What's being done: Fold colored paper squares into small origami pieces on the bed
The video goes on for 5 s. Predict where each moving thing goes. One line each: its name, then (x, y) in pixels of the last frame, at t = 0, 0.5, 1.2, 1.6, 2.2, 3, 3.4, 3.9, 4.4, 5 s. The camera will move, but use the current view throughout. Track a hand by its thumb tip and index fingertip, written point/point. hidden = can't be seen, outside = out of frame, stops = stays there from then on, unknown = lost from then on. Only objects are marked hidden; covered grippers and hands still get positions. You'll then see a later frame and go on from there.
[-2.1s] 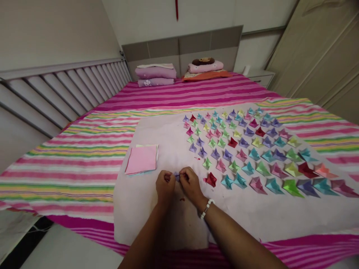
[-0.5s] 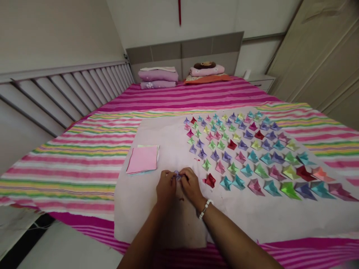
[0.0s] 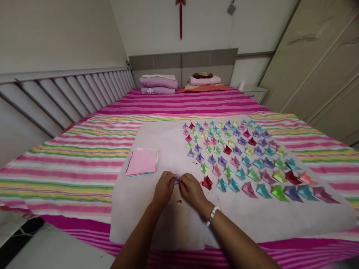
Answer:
small purple origami piece: (177, 179) (190, 164) stops
pink paper square: (142, 161) (142, 161) (142, 161) (142, 161) (142, 161) (143, 159) (142, 158) (123, 161) (161, 189) (175, 200)
left hand: (172, 179)/(178, 178) (175, 180)/(178, 175) (164, 179)/(167, 176) (150, 172)/(148, 163) (151, 172)/(145, 163) (148, 169)/(146, 163) (145, 166)/(146, 163) (116, 163)/(122, 166) (155, 177)/(160, 178) (174, 193)/(175, 186)
right hand: (182, 183)/(176, 183) (194, 169)/(190, 170) (191, 168)/(190, 167) (175, 181)/(172, 180) (176, 181)/(173, 182) (176, 181)/(173, 182) (176, 182)/(173, 182) (176, 181)/(173, 182) (174, 190)/(176, 177) (183, 190)/(185, 192)

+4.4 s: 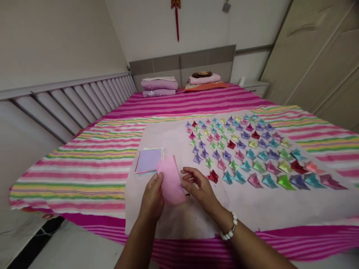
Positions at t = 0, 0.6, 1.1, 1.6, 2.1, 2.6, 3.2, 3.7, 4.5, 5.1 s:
pink paper square: (171, 180) (184, 189) (187, 176) (174, 179) (175, 181) (178, 183) (187, 186) (189, 193) (188, 200) (187, 200)
left hand: (163, 172)/(168, 172) (182, 185)/(183, 179) (158, 171)/(172, 171) (176, 177)/(181, 175) (181, 186)/(186, 187) (187, 190)/(188, 194) (185, 190)/(179, 181) (185, 189)/(186, 192) (184, 188)/(189, 202) (183, 188)/(193, 198)
right hand: (182, 182)/(183, 171) (191, 181)/(192, 184) (199, 179)/(201, 176) (192, 195)/(201, 168) (194, 195)/(189, 193) (190, 190)/(192, 178) (188, 191)/(188, 185) (188, 190)/(191, 177) (193, 187)/(191, 182) (192, 191)/(190, 185)

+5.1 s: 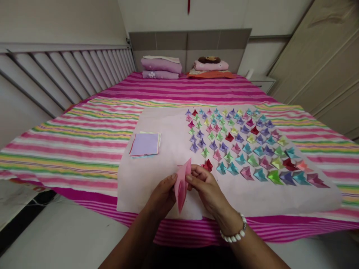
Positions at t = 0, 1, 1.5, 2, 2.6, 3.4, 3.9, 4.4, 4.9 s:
left hand: (177, 173)/(186, 183) (180, 184)/(184, 177) (175, 183)/(181, 172) (182, 176)/(187, 174) (181, 188)/(176, 168) (181, 182)/(180, 182) (178, 181)/(176, 175) (175, 181)/(174, 177) (173, 181)/(173, 177)
right hand: (186, 176)/(184, 170) (188, 181)/(178, 172) (191, 181)/(182, 176) (186, 176)/(186, 176) (184, 178)/(187, 180) (183, 181)/(185, 183) (184, 181)/(185, 169) (186, 180)/(185, 168) (189, 182)/(184, 174)

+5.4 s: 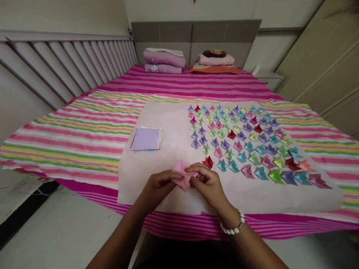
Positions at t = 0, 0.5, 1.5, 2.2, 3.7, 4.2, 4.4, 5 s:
pink paper square: (182, 175) (183, 177) (183, 174) (181, 177) (188, 181) (187, 181) (186, 180) (184, 173)
left hand: (179, 183)/(185, 179) (180, 180)/(183, 175) (180, 178)/(179, 176) (183, 180)/(184, 181) (183, 183)/(178, 183) (181, 184)/(177, 184) (181, 181)/(177, 180) (185, 177)/(183, 174)
right hand: (191, 178)/(186, 172) (191, 175)/(186, 170) (185, 177)/(183, 171) (183, 178)/(184, 181) (189, 173)/(187, 177) (188, 174)/(186, 174) (188, 178)/(186, 173) (187, 176)/(182, 174)

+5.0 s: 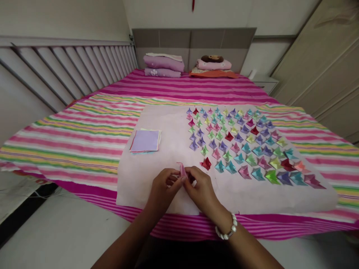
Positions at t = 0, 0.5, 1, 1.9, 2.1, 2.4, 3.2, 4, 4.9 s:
pink paper square: (182, 173) (182, 174) (186, 176) (181, 177) (178, 181) (178, 181) (183, 174) (185, 177) (188, 182)
left hand: (183, 177)/(181, 175) (180, 177)/(176, 178) (178, 186)/(190, 178) (185, 176)/(181, 168) (183, 171)/(181, 179) (178, 168)/(178, 179) (187, 176)/(180, 162) (188, 182)/(180, 174) (186, 181)/(187, 178)
right hand: (185, 176)/(180, 174) (185, 176)/(180, 168) (187, 175)/(185, 167) (183, 175)/(184, 178) (181, 177)/(183, 180) (181, 176)/(183, 181) (182, 183)/(186, 189) (192, 182)/(193, 174) (192, 180)/(191, 177)

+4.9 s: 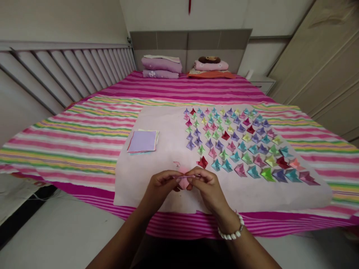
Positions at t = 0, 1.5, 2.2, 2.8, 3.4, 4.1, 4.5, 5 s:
left hand: (181, 179)/(183, 176) (182, 182)/(183, 176) (182, 182)/(179, 183) (178, 178)/(177, 173) (179, 177)/(181, 173) (181, 178)/(178, 178) (185, 179)/(183, 172) (179, 177)/(185, 178)
right hand: (187, 178)/(187, 175) (186, 180)/(184, 174) (183, 181)/(184, 184) (186, 179)/(190, 179) (186, 174)/(186, 178) (184, 178)/(183, 176) (185, 175)/(183, 176) (188, 176)/(183, 172)

